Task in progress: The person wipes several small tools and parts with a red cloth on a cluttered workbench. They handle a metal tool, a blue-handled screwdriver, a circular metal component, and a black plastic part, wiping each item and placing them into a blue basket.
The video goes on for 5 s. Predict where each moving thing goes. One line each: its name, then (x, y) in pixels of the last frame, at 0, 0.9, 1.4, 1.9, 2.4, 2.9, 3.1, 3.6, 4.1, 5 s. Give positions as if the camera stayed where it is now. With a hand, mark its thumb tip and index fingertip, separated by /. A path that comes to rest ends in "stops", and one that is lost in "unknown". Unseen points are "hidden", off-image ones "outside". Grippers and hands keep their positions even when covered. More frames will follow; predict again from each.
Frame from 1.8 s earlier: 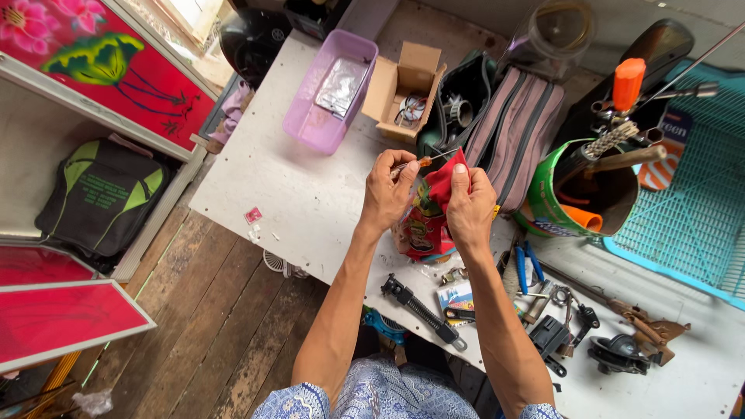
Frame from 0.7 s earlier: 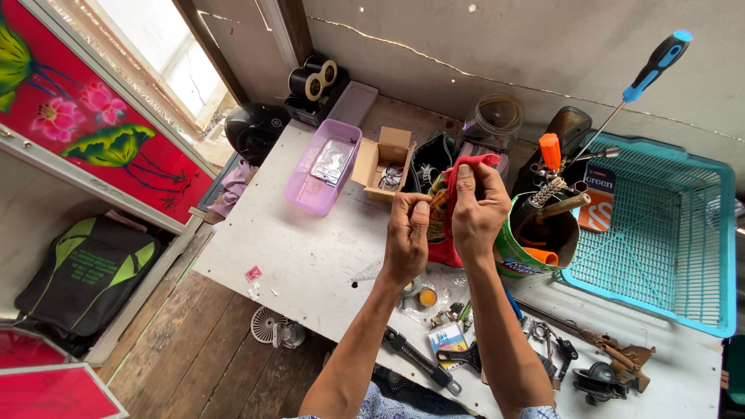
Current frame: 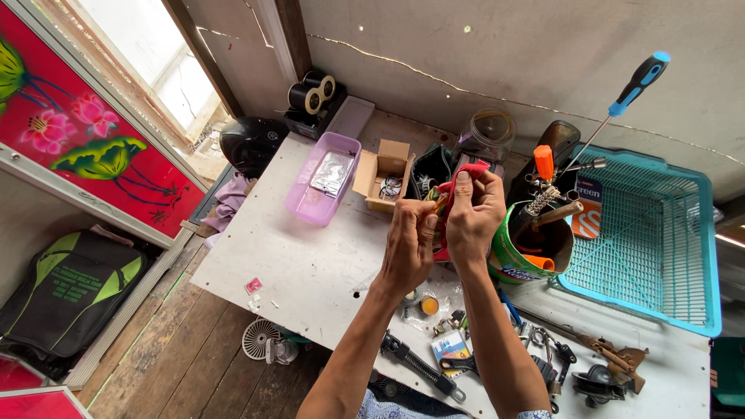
red cloth: (448, 200) (448, 206) (430, 223) (425, 222) (437, 220) (441, 220) (433, 226) (429, 203) (419, 198) (428, 198)
small orange-handled screwdriver: (438, 204) (429, 198) (418, 196) (415, 208) (426, 208) (431, 214) (424, 210) hidden hidden hidden
left hand: (431, 216)/(430, 207) (415, 208)/(425, 203) (411, 205)/(424, 199) (423, 222)/(417, 214) (424, 222)/(426, 224) (428, 223)/(428, 216) (420, 214)/(420, 208) (427, 223)/(430, 206) (428, 219)/(429, 204) (417, 217)/(416, 197)
right hand: (463, 174)/(465, 171) (477, 172)/(474, 171) (440, 183)/(436, 180) (437, 181)/(424, 195) (463, 187)/(443, 194) (465, 190)/(446, 193) (457, 199)/(438, 205) (446, 208)/(429, 206) (435, 205)/(444, 179) (426, 216)/(433, 192)

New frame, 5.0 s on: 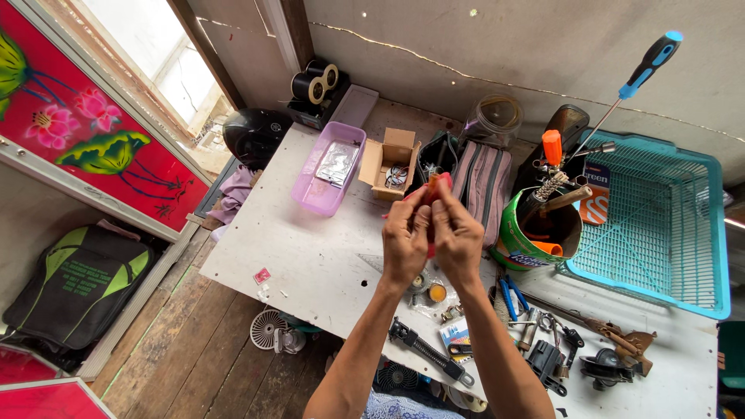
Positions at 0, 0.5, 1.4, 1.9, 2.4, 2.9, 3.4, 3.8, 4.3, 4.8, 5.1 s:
red cloth: (438, 189) (435, 193) (441, 222) (447, 224) (435, 220) (433, 224) (426, 240) (427, 247) (425, 262) (435, 237) (453, 217)
small orange-handled screwdriver: hidden hidden hidden hidden hidden hidden (424, 185) (420, 183) (420, 193) (436, 203) (439, 209)
left hand: (427, 208)/(426, 187) (428, 212)/(424, 193) (434, 211)/(440, 202) (441, 215)/(441, 200) (423, 203)/(433, 201) (428, 210)/(434, 209) (424, 192)/(435, 188) (418, 187)/(426, 186) (415, 178)/(417, 188) (424, 203)/(428, 203) (441, 226)/(447, 214)
right hand: (435, 207)/(442, 182) (426, 218)/(429, 192) (449, 203)/(457, 180) (468, 184)/(457, 184) (447, 195)/(438, 192) (441, 195)/(430, 196) (432, 205)/(419, 206) (446, 198)/(420, 216) (432, 214)/(431, 208) (477, 193)/(463, 189) (476, 186)/(455, 197)

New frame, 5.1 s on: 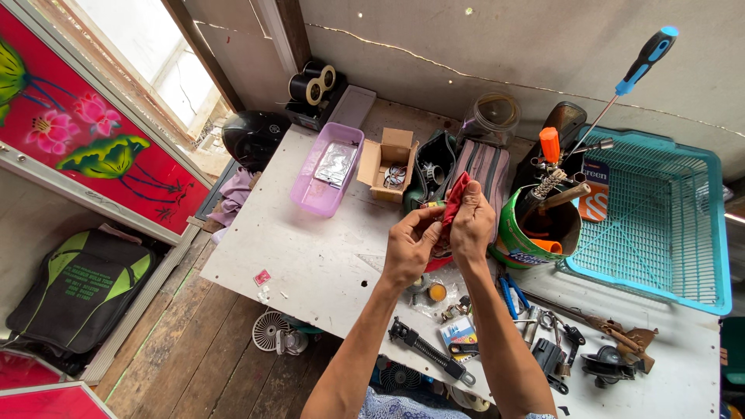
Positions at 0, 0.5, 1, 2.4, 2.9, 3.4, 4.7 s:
red cloth: (451, 215) (461, 228) (464, 252) (465, 252) (468, 248) (426, 284) (398, 287)
small orange-handled screwdriver: (435, 207) (452, 214) (469, 206) hidden hidden hidden hidden
left hand: (438, 225)/(444, 213) (453, 220)/(453, 215) (458, 225)/(456, 218) (469, 192)/(463, 197) (460, 207)/(465, 188) (411, 255)/(406, 237) (375, 256)/(370, 253)
right hand: (472, 183)/(452, 195) (493, 190)/(472, 196) (473, 218)/(463, 216) (475, 191)/(471, 186) (478, 190)/(474, 191) (416, 241)/(415, 239) (389, 238)/(390, 232)

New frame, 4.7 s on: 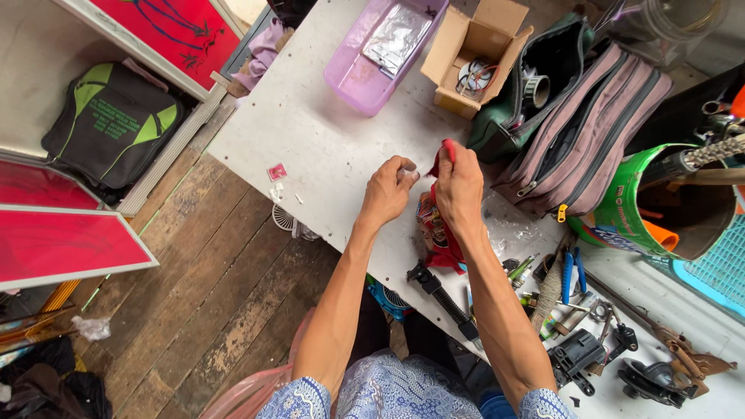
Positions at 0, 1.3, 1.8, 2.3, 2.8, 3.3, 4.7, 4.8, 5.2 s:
red cloth: (438, 221) (474, 167) (472, 161) (463, 181) (464, 171) (448, 203) (467, 164) (477, 158) (453, 195)
clear triangle ruler: (412, 175) (482, 108) (475, 115) (475, 117) (485, 105) (492, 98) (480, 106) (482, 106) (476, 112)
left hand: (416, 173)/(410, 167) (458, 153)/(473, 100) (453, 161)/(477, 118) (447, 162)/(467, 114) (448, 164)/(475, 117) (402, 131)/(467, 94) (450, 147)/(478, 106) (455, 152)/(483, 107) (462, 149)/(453, 88)
right hand: (443, 154)/(446, 145) (493, 123)/(512, 92) (483, 127)/(501, 90) (495, 136)/(516, 109) (471, 153)/(489, 122) (468, 158)/(482, 130) (467, 159)/(478, 144) (476, 150)/(491, 143) (473, 165)/(474, 161)

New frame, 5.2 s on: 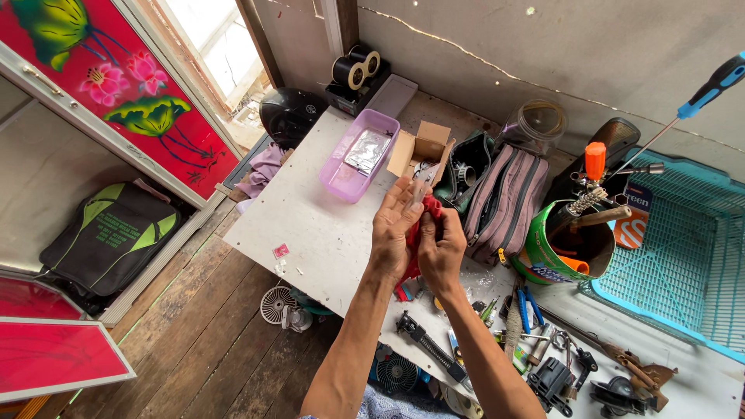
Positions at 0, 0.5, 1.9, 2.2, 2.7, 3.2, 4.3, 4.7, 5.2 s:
red cloth: (417, 235) (415, 226) (407, 212) (411, 229) (423, 220) (428, 214) (407, 226) (411, 217) (413, 209)
clear triangle ruler: (421, 186) (423, 182) (422, 177) (423, 178) (421, 179) (429, 183) (419, 154) (412, 143) (416, 147)
left hand: (417, 206)/(408, 176) (407, 210)/(414, 180) (381, 189)/(410, 170) (405, 195)/(422, 180) (414, 200)/(423, 175) (425, 203)/(428, 181) (405, 175)/(408, 165) (405, 154)/(403, 148) (414, 155)/(410, 149)
right hand: (425, 216)/(426, 214) (420, 206)/(424, 194) (409, 208)/(414, 194) (414, 202)/(420, 186) (437, 186)/(440, 177) (438, 187)/(439, 178) (418, 176)/(418, 162) (421, 164)/(419, 159) (426, 159)/(427, 154)

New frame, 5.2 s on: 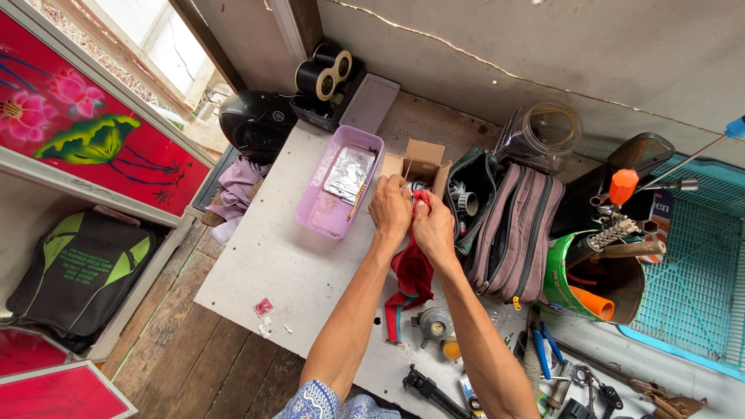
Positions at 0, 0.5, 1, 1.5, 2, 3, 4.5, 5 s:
red cloth: (411, 262) (418, 269) (460, 281) (482, 324) (509, 352) (501, 357) (607, 405) (594, 396)
left hand: (407, 191)/(402, 184) (427, 215)/(420, 205) (445, 266)/(445, 257) (482, 323)/(477, 313) (512, 357)/(508, 342) (555, 366)/(538, 359) (581, 396)/(577, 383) (570, 391)/(563, 375)
right hand: (422, 200)/(423, 190) (433, 209)/(435, 206) (455, 278)/(472, 260) (494, 313)/(484, 318) (537, 346)/(522, 342) (558, 386)/(560, 390) (589, 395)/(603, 388) (573, 392)/(581, 380)

